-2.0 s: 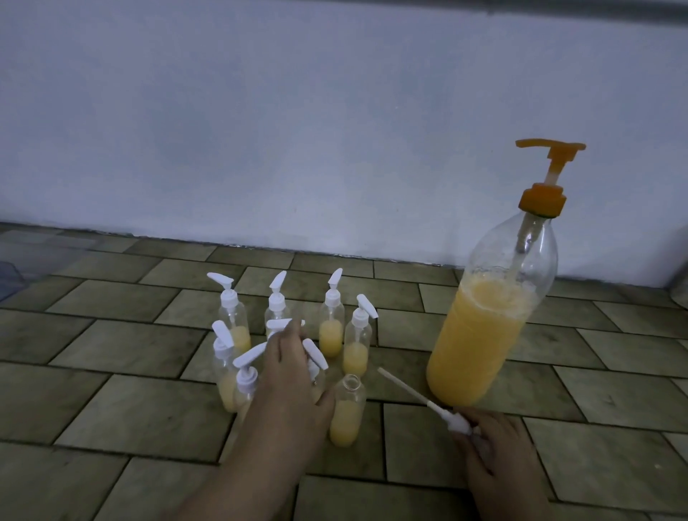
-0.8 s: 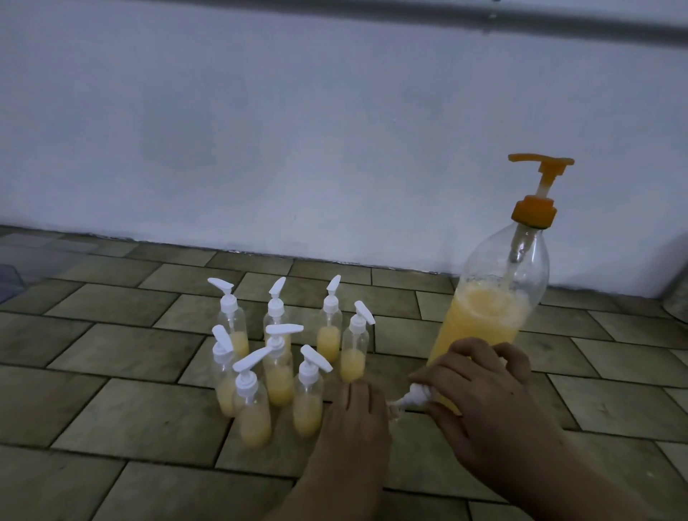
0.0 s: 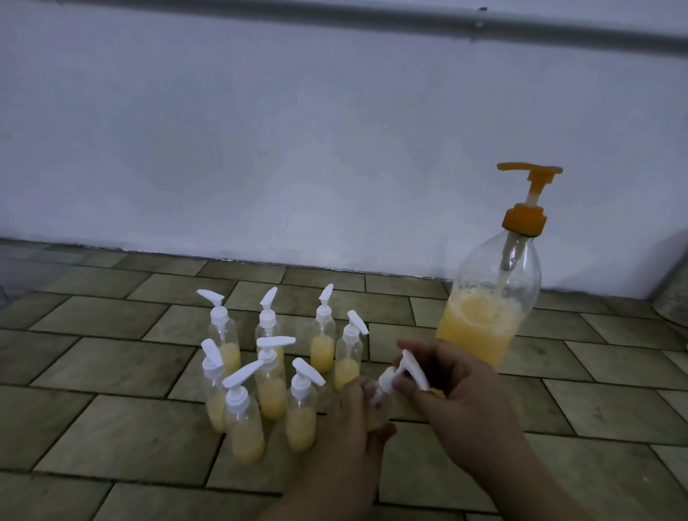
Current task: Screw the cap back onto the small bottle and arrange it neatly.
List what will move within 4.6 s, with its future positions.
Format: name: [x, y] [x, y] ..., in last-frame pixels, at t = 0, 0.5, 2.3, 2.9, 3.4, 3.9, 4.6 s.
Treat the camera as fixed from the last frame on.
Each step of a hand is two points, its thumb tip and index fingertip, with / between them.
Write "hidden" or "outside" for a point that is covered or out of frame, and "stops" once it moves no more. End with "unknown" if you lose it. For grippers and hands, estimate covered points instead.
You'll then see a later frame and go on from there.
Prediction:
white pump cap with tube: [393, 376] [390, 353] [384, 374] [385, 380] stops
small clear bottle of yellow liquid: [376, 407] [380, 389] [377, 410] stops
small clear pump bottle: [225, 343] [225, 343] [225, 343] [225, 343] [223, 336] [257, 314] [255, 313]
small clear pump bottle: [269, 333] [269, 333] [269, 333] [269, 333] [262, 344] [284, 311] [282, 312]
left hand: [391, 415]/[384, 379] [392, 401]/[389, 376] [396, 416]/[368, 359] [100, 341]/[105, 343] [233, 347]/[239, 321] [266, 320]/[268, 291] [302, 311]/[304, 294]
right hand: [388, 382]/[391, 347] [380, 368]/[393, 323] [371, 386]/[370, 368] [391, 320]/[392, 267] [259, 312]/[257, 306] [282, 283]/[281, 279] [328, 334]/[344, 314]

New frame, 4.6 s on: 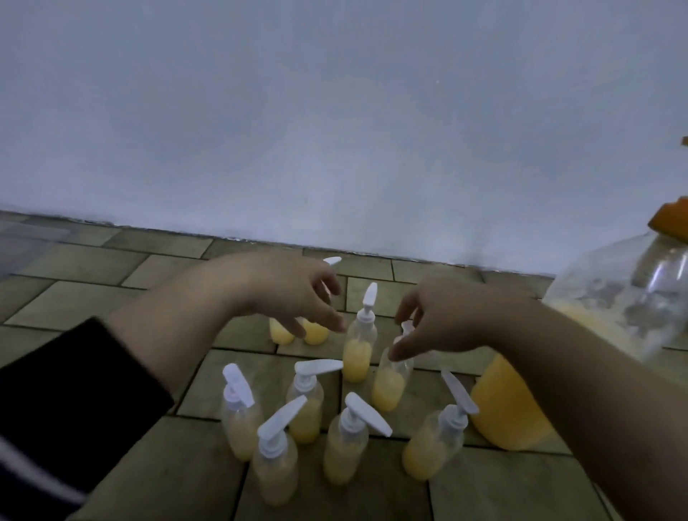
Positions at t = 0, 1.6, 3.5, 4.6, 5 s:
small clear pump bottle: [392, 378] [391, 320] stops
small clear pump bottle: [242, 428] [242, 428] [242, 428] [271, 345] [271, 346]
small clear pump bottle: [305, 409] [305, 409] [305, 409] [314, 354] [316, 350]
left hand: [347, 324]/[344, 297] [364, 463]/[355, 435] [293, 490]/[298, 469] [284, 359]/[267, 325] [284, 365]/[267, 331]
right hand: [382, 353]/[392, 322] [537, 485]/[561, 407] [361, 439]/[372, 393] [306, 374]/[328, 340] [318, 379]/[327, 353]

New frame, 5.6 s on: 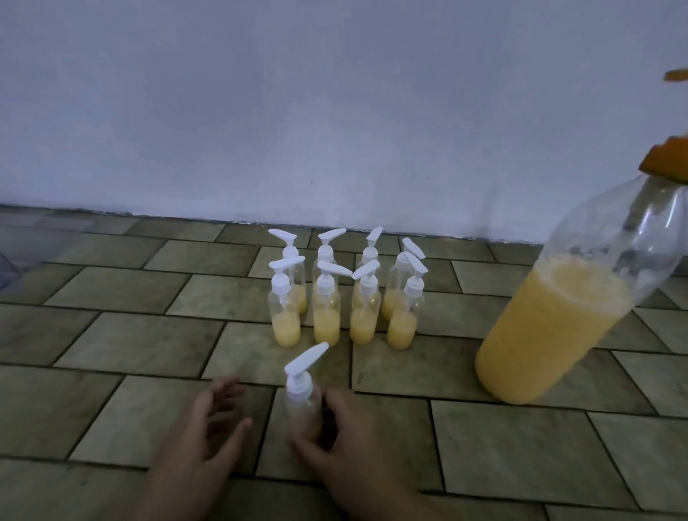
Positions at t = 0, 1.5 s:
small clear pump bottle: [304, 415] [333, 360]
large bottle with orange pump: [572, 295] [535, 258]
left hand: [256, 424]/[250, 379] [535, 311]/[483, 259]
right hand: [285, 437]/[295, 390] [480, 364]/[508, 309]

